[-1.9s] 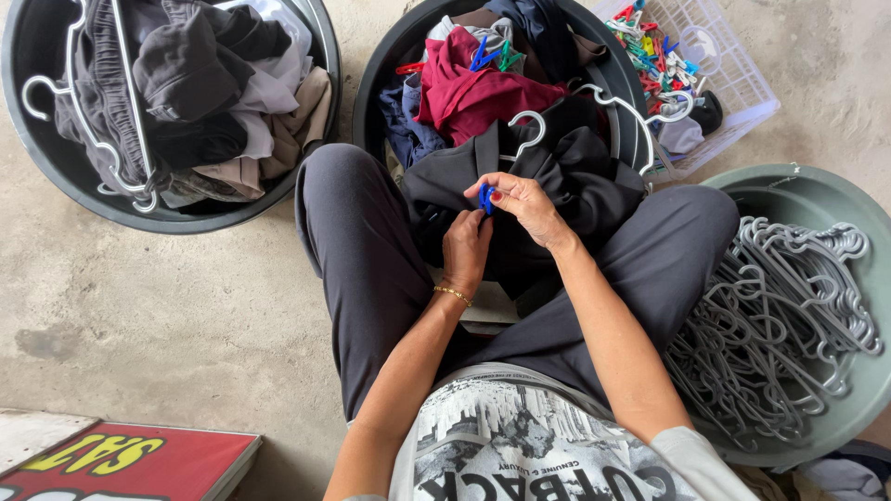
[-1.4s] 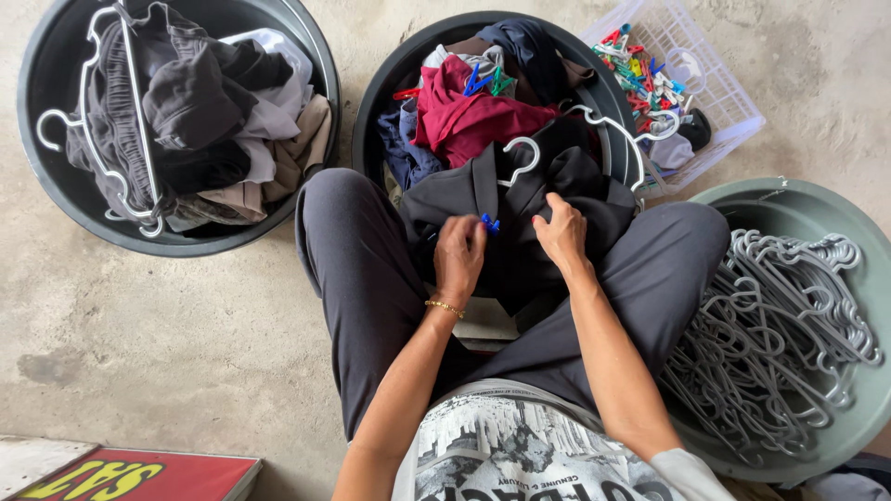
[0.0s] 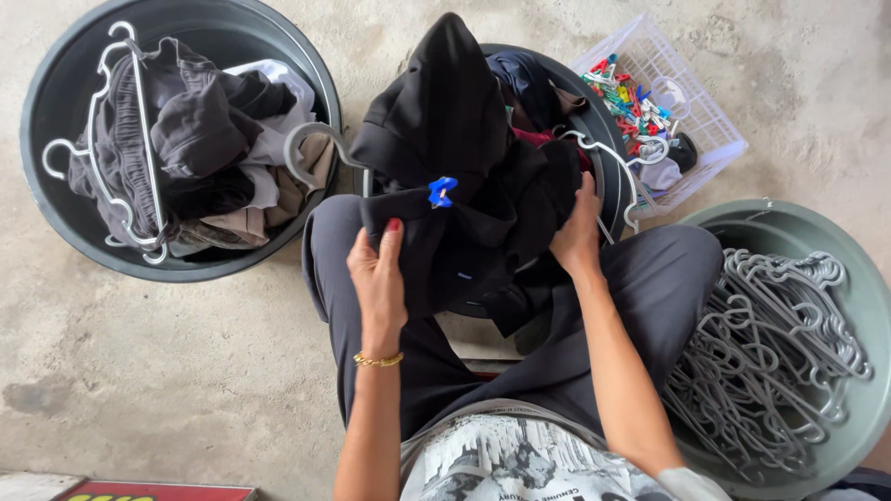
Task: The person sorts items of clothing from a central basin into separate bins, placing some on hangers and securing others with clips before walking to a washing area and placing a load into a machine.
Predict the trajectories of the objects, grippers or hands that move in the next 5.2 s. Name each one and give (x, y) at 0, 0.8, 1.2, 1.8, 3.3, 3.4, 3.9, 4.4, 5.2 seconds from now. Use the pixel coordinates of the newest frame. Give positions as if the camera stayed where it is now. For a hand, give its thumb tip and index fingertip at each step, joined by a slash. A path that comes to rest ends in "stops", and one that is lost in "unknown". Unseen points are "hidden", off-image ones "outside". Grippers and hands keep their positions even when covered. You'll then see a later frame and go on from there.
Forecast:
black garment: (466, 188) (416, 177) (146, 55) (210, 83) (224, 72) stops
gray plastic hanger: (345, 156) (289, 185) outside hidden hidden hidden hidden hidden hidden
red clothespin: (404, 122) (404, 122) (404, 122) (404, 122) (404, 122) (404, 122) (404, 122) (433, 109) (482, 87)
navy blue buttoned shirt: (404, 184) (404, 184) (404, 184) (404, 184) (426, 198) (426, 206) (423, 213) (416, 200) (462, 184)
left hand: (395, 223)/(402, 220) (428, 252)/(422, 222) (196, 152)/(203, 133) (202, 128)/(180, 124) (488, 224)/(479, 191) (478, 228)/(477, 208) (485, 251)/(480, 239) (491, 228)/(479, 218) (452, 154)/(453, 126)
right hand: (542, 223)/(559, 191) (390, 269)/(378, 215) (252, 59)/outside (302, 136)/(286, 95) (487, 107)/(470, 82) (476, 120)/(454, 98) (450, 85)/(448, 68) (408, 142)/(405, 136) (495, 101)/(489, 85)

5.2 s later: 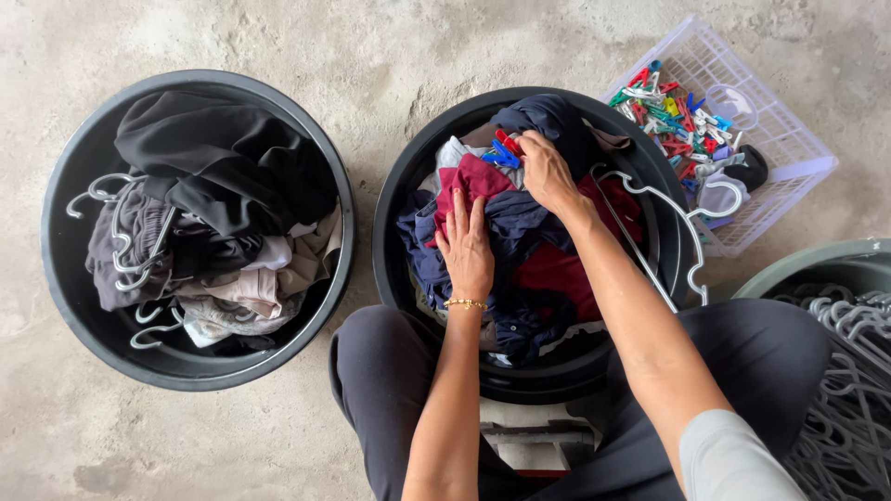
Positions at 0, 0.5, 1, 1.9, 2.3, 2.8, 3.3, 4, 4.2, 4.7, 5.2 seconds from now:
navy blue buttoned shirt: (494, 257) (477, 276) (621, 273) (524, 313) (615, 315) (588, 321) (574, 329) (461, 400) (470, 404) (543, 366) (530, 379)
left hand: (480, 225)/(478, 194) (573, 338)/(553, 317) (477, 370)/(497, 337) (426, 336)/(438, 318) (613, 473)/(577, 374) (496, 395)/(507, 359) (507, 418)/(519, 392) (470, 473)/(483, 470) (507, 472)/(522, 444) (502, 402)/(513, 367) (514, 464)/(546, 431)
right hand: (525, 154)/(516, 138) (548, 337)/(543, 309) (794, 317)/(770, 275) outside/(650, 465) (690, 400)/(693, 389) (862, 392)/(857, 397) (720, 382)/(729, 378) (543, 370)/(521, 358) (568, 390)/(547, 346) outside (597, 409)/(591, 388)

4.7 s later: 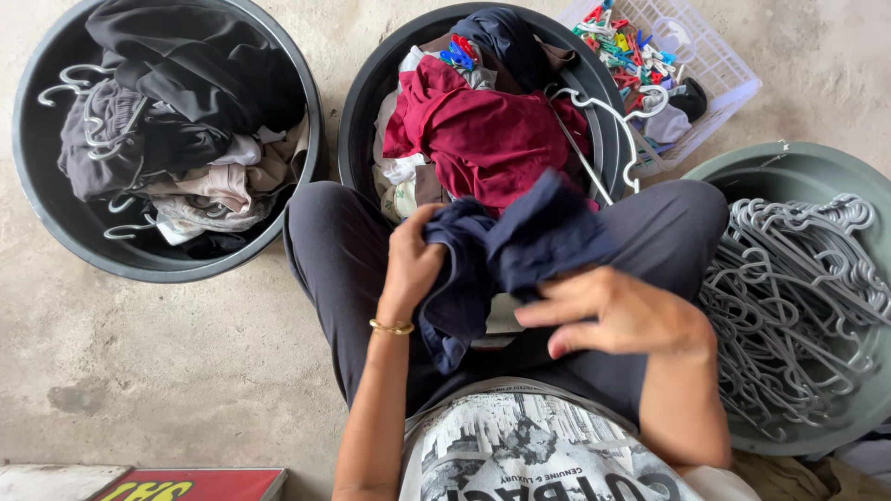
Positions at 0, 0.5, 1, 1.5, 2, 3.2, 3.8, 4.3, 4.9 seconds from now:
navy blue buttoned shirt: (494, 257) (484, 268) (453, 261) (448, 218) (521, 196) (503, 215) (503, 211) (508, 237) (510, 241)
gray plastic hanger: (621, 120) (621, 120) (621, 120) (621, 120) (621, 120) (622, 119) (640, 61) (525, 174) (500, 129)
left hand: (443, 241)/(452, 209) (444, 266)/(469, 227) (376, 233)/(383, 217) (393, 170)/(393, 141) (382, 173)/(364, 125) (441, 184)/(434, 157) (424, 195)/(430, 160) (443, 192)/(452, 151) (460, 218)/(449, 219)
right hand: (551, 347)/(528, 309) (521, 234)/(517, 221) (545, 247)/(536, 242) (544, 224)/(546, 212) (673, 171)/(661, 129) (601, 144)/(621, 132) (650, 126)/(653, 93) (628, 184)/(590, 165) (615, 129)/(623, 119)

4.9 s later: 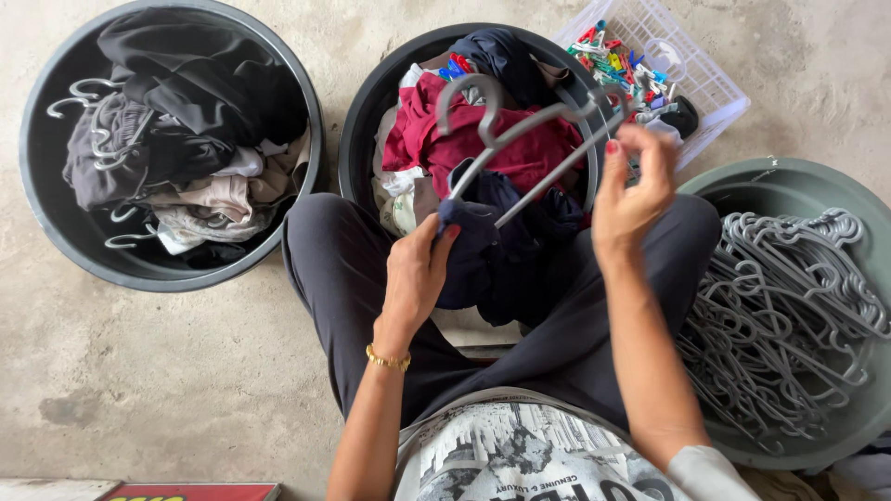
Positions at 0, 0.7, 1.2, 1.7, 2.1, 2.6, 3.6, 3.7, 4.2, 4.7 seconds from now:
navy blue buttoned shirt: (504, 250) (498, 247) (519, 252) (545, 246) (529, 254) (525, 204) (509, 193) (475, 187) (401, 149) (47, 177)
gray plastic hanger: (494, 142) (437, 178) (451, 189) (484, 207) (542, 194) (730, 128) (479, 50) (437, 42) (232, 103) outside
left hand: (456, 228)/(445, 229) (398, 246)/(393, 237) (392, 232)/(390, 223) (419, 249)/(410, 215) (450, 225)/(450, 204) (406, 217)/(406, 201) (376, 209)/(371, 212) (367, 211)/(370, 216) (266, 242)/(284, 231) (0, 284)/(18, 266)
right hand: (605, 143)/(612, 133) (584, 177)/(575, 160) (667, 186)/(647, 154) (651, 190)/(666, 156) (592, 209)/(605, 173) (751, 123)/(753, 100) (545, 215)/(585, 166) (477, 301)/(476, 254) (453, 204)/(446, 186) (192, 151)/(176, 103)

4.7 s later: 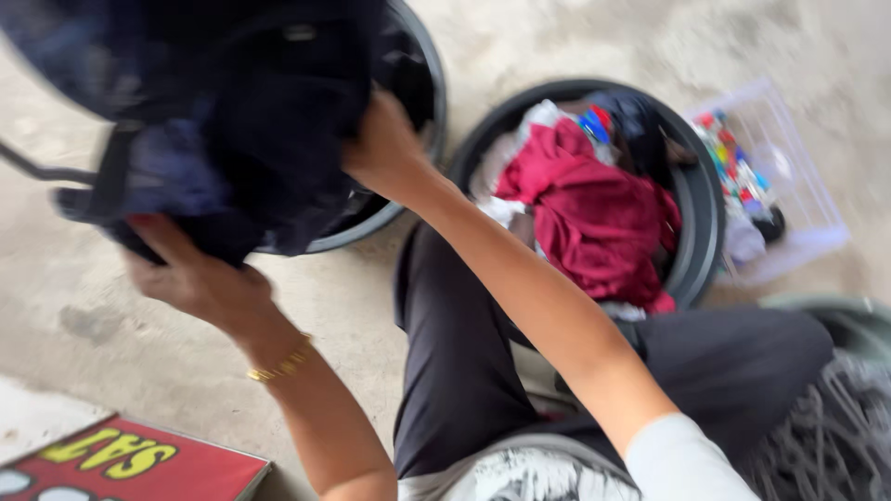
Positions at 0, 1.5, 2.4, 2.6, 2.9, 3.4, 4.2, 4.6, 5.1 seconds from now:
navy blue buttoned shirt: (230, 125) (307, 125) stops
maroon garment: (592, 212) (620, 329) (590, 273) (624, 264) (671, 258) (617, 272) (592, 289) (653, 216) (616, 232)
left hand: (157, 220)/(166, 202) (539, 235)/(556, 250) (529, 228)/(549, 225) (518, 219)/(526, 203) (588, 301)/(577, 239) (557, 261)/(554, 246) (537, 245)/(554, 239) (606, 284)/(608, 263) (558, 293)/(553, 296)
right hand: (357, 136)/(362, 85) (702, 295)/(695, 269) (592, 315)/(610, 281) (658, 295)/(655, 293) (750, 295)/(731, 283) (634, 328)/(622, 324) (633, 317)/(625, 316) (750, 341)/(733, 329) (602, 298)/(608, 283)

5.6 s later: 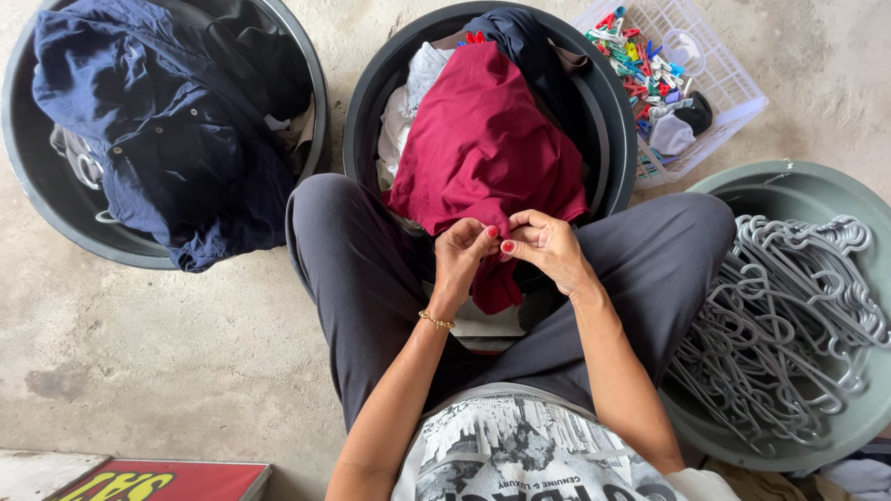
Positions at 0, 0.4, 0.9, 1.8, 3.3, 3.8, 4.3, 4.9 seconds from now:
maroon garment: (484, 160) (484, 158) (542, 200) (548, 246) (521, 247) (498, 158) (499, 187) (477, 190)
left hand: (493, 229)/(491, 232) (497, 235)/(493, 235) (422, 208)/(408, 197) (485, 260)/(496, 209) (480, 270)/(490, 251) (397, 124)/(373, 97) (497, 184)/(515, 168) (486, 201)/(455, 153)
right hand: (506, 245)/(504, 232) (510, 238)/(508, 229) (768, 188)/(768, 173) (533, 223)/(537, 208) (568, 217)/(570, 181) (641, 155)/(631, 141) (556, 208)/(555, 157) (537, 202)/(551, 164)

